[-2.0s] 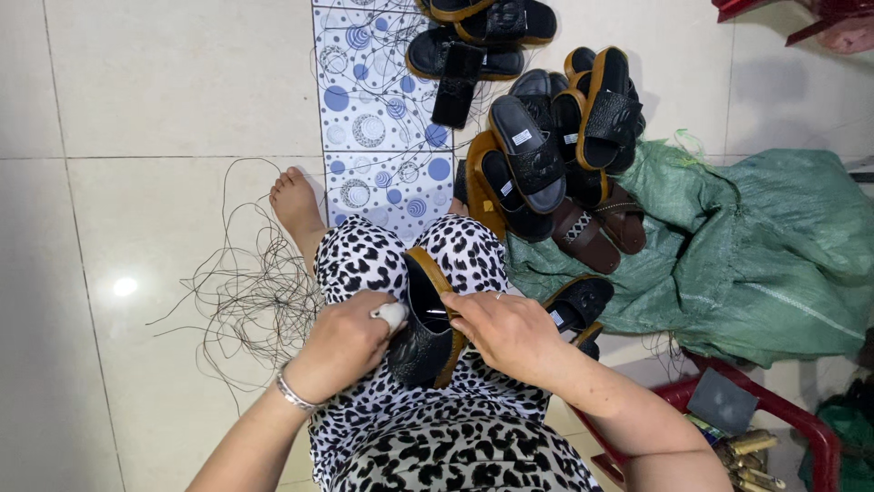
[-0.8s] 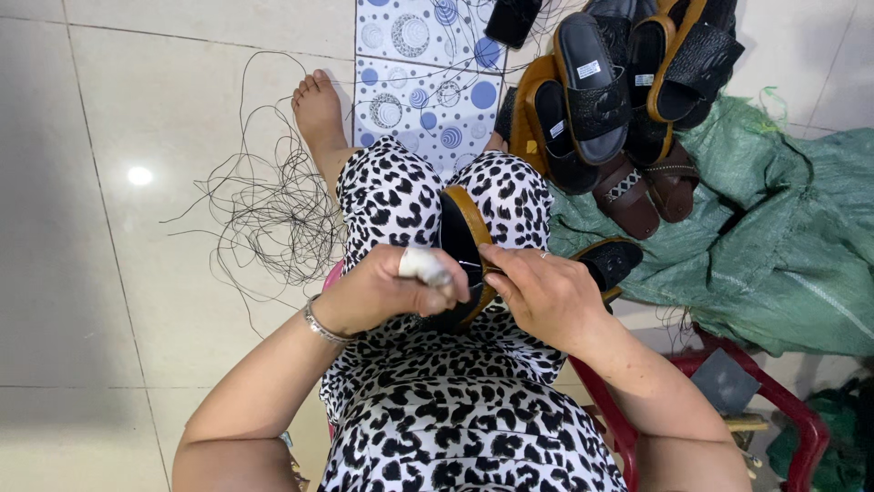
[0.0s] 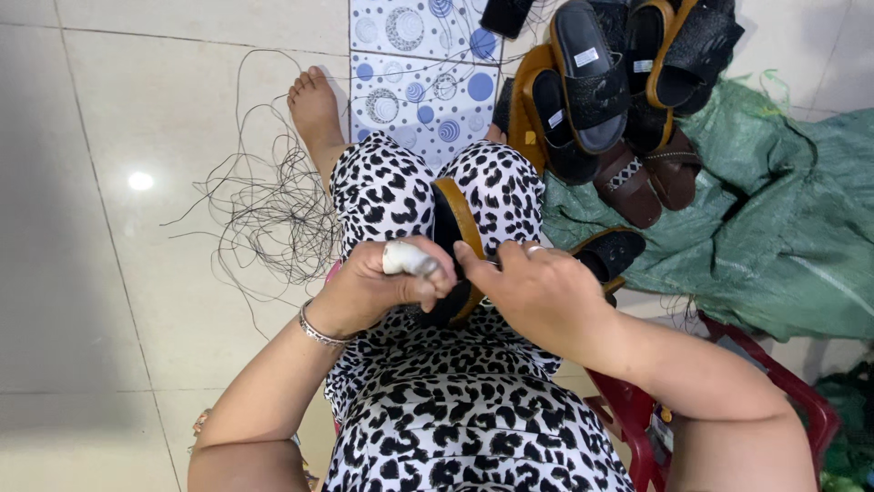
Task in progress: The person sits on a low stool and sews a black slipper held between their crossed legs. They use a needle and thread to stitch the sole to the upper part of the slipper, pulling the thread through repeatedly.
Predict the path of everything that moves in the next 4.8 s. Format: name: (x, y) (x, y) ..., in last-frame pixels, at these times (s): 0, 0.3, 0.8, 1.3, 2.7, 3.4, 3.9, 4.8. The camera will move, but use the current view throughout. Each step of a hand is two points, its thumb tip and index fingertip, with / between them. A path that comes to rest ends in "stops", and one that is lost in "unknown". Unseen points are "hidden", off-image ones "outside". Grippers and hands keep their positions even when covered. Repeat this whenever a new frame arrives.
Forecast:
stitching awl needle: (475, 262) (474, 263) hidden hidden hidden (517, 264) (480, 260) hidden
black sewing thread: hidden hidden hidden hidden hidden hidden (456, 277) (481, 285)
left hand: (439, 288)/(450, 274) (445, 266)/(442, 230) (445, 256)/(448, 217) (400, 258)/(381, 224) (461, 261)/(455, 236) (472, 274)/(466, 254) (450, 262)/(421, 215) (459, 249)/(460, 227)
right hand: (504, 268)/(470, 255) (489, 267)/(473, 251) (565, 265)/(547, 243) (508, 277)/(492, 269) (591, 268)/(565, 240) (521, 271)/(501, 264) (491, 265)/(491, 250) (566, 242)/(555, 260)

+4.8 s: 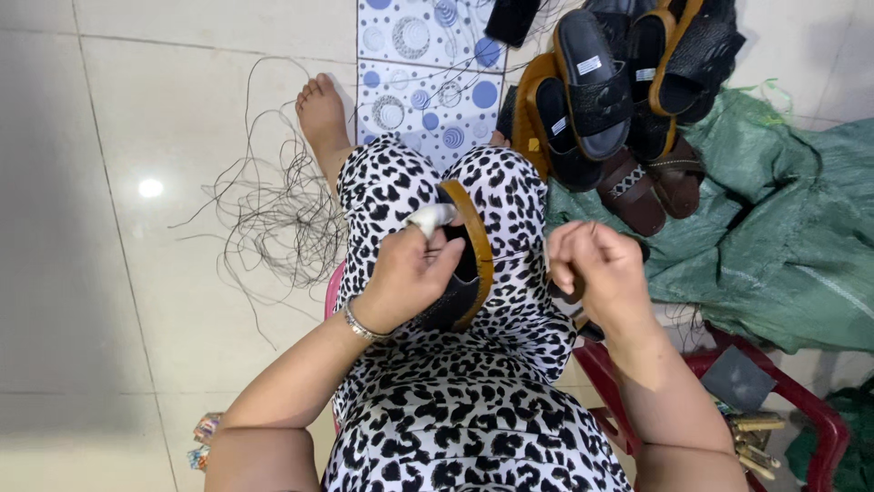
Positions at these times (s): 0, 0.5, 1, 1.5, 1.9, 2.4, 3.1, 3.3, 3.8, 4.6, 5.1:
stitching awl needle: hidden hidden hidden hidden hidden hidden hidden hidden (536, 254) (487, 251) (494, 255)
black sewing thread: (484, 281) (498, 286) (466, 261) (493, 256) (514, 264) (514, 273) (504, 250) (499, 251) (464, 257) (464, 258) (477, 256)
left hand: (463, 246)/(463, 223) (447, 234)/(444, 217) (404, 294)/(389, 310) (155, 109)/(181, 64) (459, 258)/(440, 265) (481, 268)/(448, 272) (468, 267)/(441, 277) (483, 281)/(463, 252) (219, 232)/(183, 229) (476, 237)/(469, 204) (460, 279)/(468, 269)
right hand: (569, 239)/(558, 257) (521, 289)/(512, 300) (822, 160)/(839, 149) (523, 259)/(503, 281) (543, 250)/(532, 283) (533, 268)/(523, 300) (525, 229)/(522, 265) (518, 233)/(515, 265) (541, 266)/(511, 245) (492, 258)/(491, 241) (500, 259)/(492, 236)

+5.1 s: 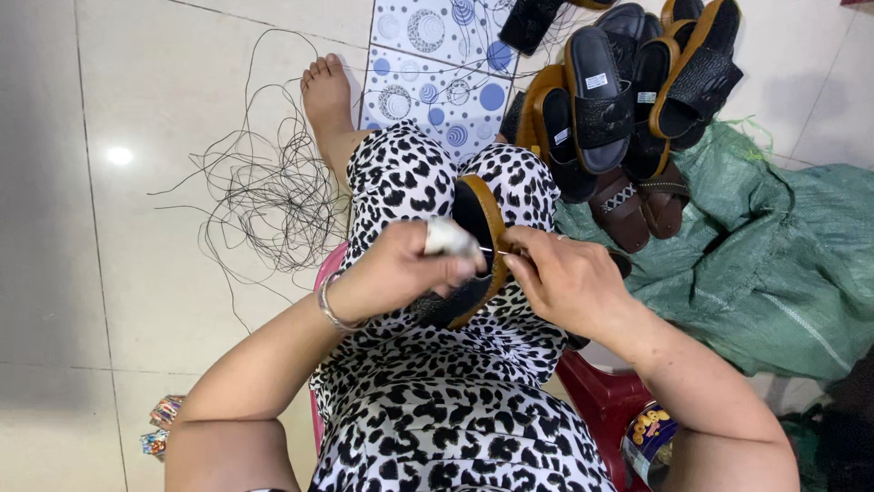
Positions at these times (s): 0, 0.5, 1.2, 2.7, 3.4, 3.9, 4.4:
stitching awl needle: (504, 253) (589, 247) hidden hidden (535, 248) (496, 240) (507, 244)
black sewing thread: (485, 253) (500, 253) (516, 253) hidden (471, 253) (471, 249) hidden
left hand: (471, 274)/(479, 264) (472, 252)/(473, 200) (447, 223)/(445, 201) (519, 279)/(501, 231) (472, 228)/(486, 195) (491, 230)/(480, 205) (499, 269)/(468, 271)
right hand: (510, 258)/(504, 233) (579, 270)/(564, 233) (534, 262)/(529, 283) (560, 253)/(552, 266) (566, 264)/(514, 241) (512, 249)/(506, 239) (520, 251)/(508, 244)

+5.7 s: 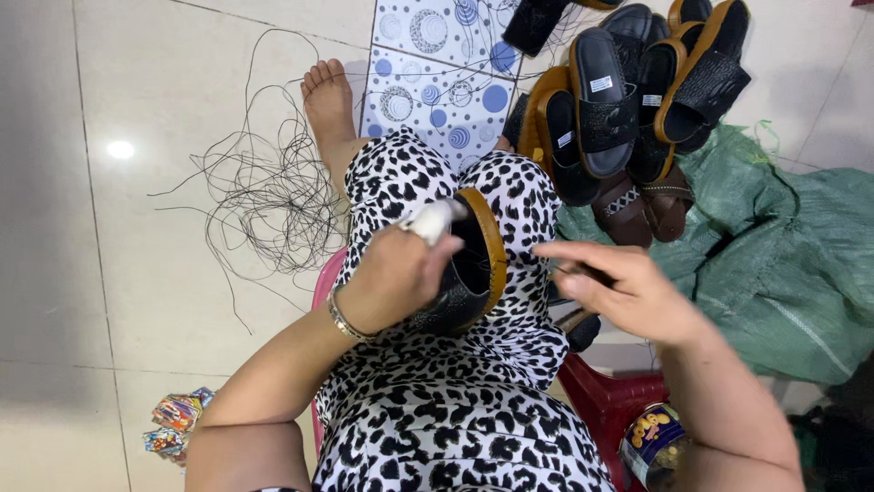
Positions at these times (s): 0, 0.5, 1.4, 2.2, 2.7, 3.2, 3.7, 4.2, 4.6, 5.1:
stitching awl needle: (560, 264) (534, 262) (504, 256) (591, 259) hidden hidden hidden hidden (535, 252) (495, 252)
black sewing thread: (503, 261) (470, 260) (478, 259) (504, 260) (487, 261) (471, 262) (469, 249) (474, 259) stops
left hand: (448, 239)/(449, 212) (424, 205)/(428, 182) (474, 262)/(458, 241) (480, 258)/(471, 236) (470, 268)/(466, 227) (418, 284)/(424, 295) (281, 111)/(326, 142) (214, 176)/(213, 182) (468, 229)/(465, 180) (488, 238)/(479, 210)
right hand: (568, 281)/(541, 247) (542, 278)/(511, 262) (513, 266)/(508, 250) (587, 281)/(565, 250) (505, 295)/(489, 280) (696, 197)/(705, 179) (559, 225)/(545, 259) (561, 266)/(540, 231) (546, 269)/(514, 255) (505, 259)/(502, 244)

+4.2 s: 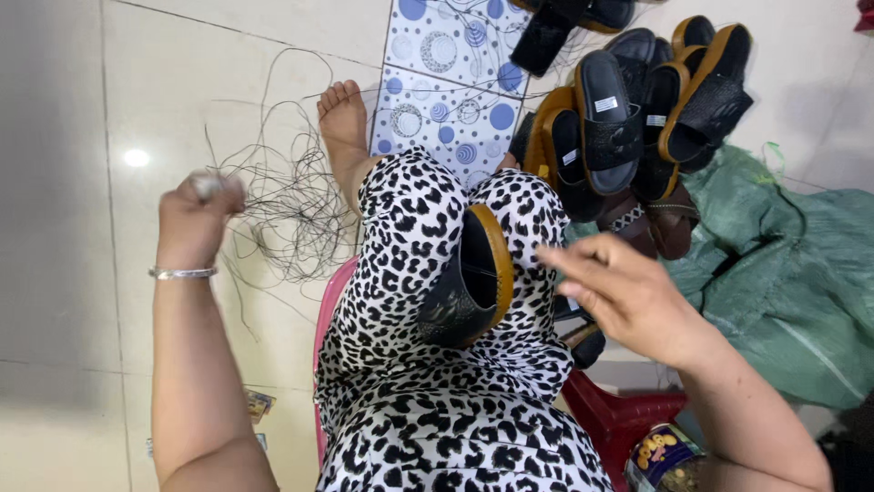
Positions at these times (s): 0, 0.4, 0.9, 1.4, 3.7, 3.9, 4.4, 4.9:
stitching awl needle: hidden (539, 266) (500, 265) (508, 268) hidden hidden (549, 293) hidden
black sewing thread: (478, 272) (475, 275) (476, 275) hidden (472, 268) (475, 268) (513, 288) (508, 271)
left hand: (229, 188)/(227, 194) (475, 243)/(472, 195) (494, 252)/(485, 224) (480, 281)/(478, 282) (257, 198)/(249, 185) (276, 215)/(260, 184) (444, 306)/(460, 322) (476, 295)/(442, 303)
right hand: (564, 280)/(544, 246) (550, 283)/(518, 268) (510, 273)/(507, 258) (511, 279)/(507, 256) (763, 188)/(765, 190) (860, 210)/(856, 205) (527, 295)/(513, 295) (529, 229)/(515, 267)

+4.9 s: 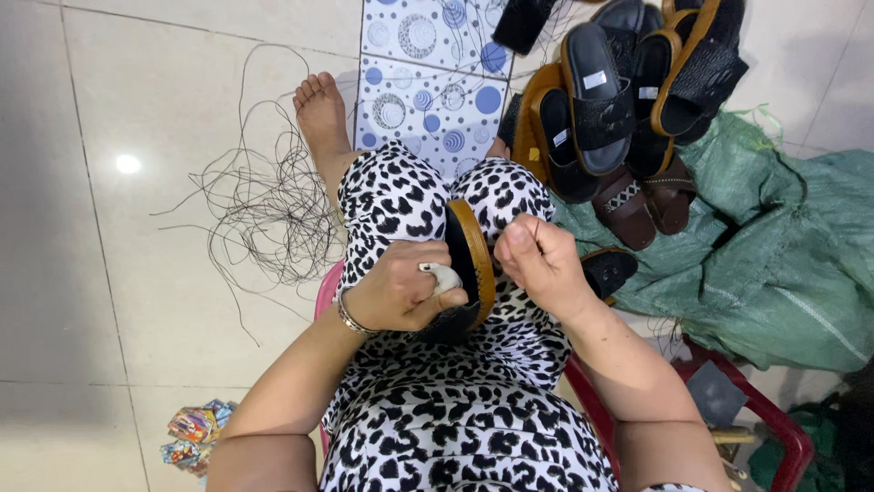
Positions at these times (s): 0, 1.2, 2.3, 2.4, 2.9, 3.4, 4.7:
stitching awl needle: hidden (520, 253) (492, 259) (492, 260) (540, 255) hidden hidden
black sewing thread: (497, 267) hidden hidden hidden hidden (508, 260) (459, 253)
left hand: (464, 294)/(431, 303) (491, 287)/(472, 203) (469, 291)/(435, 304) (470, 296)/(444, 309) (468, 272)/(467, 256) (453, 236)/(454, 219) (256, 113)/(306, 127)
right hand: (516, 222)/(505, 261) (535, 270)/(506, 257) (495, 264)/(485, 241) (496, 265)/(485, 242) (556, 270)/(521, 251) (541, 250)/(554, 293) (528, 238)/(518, 280)

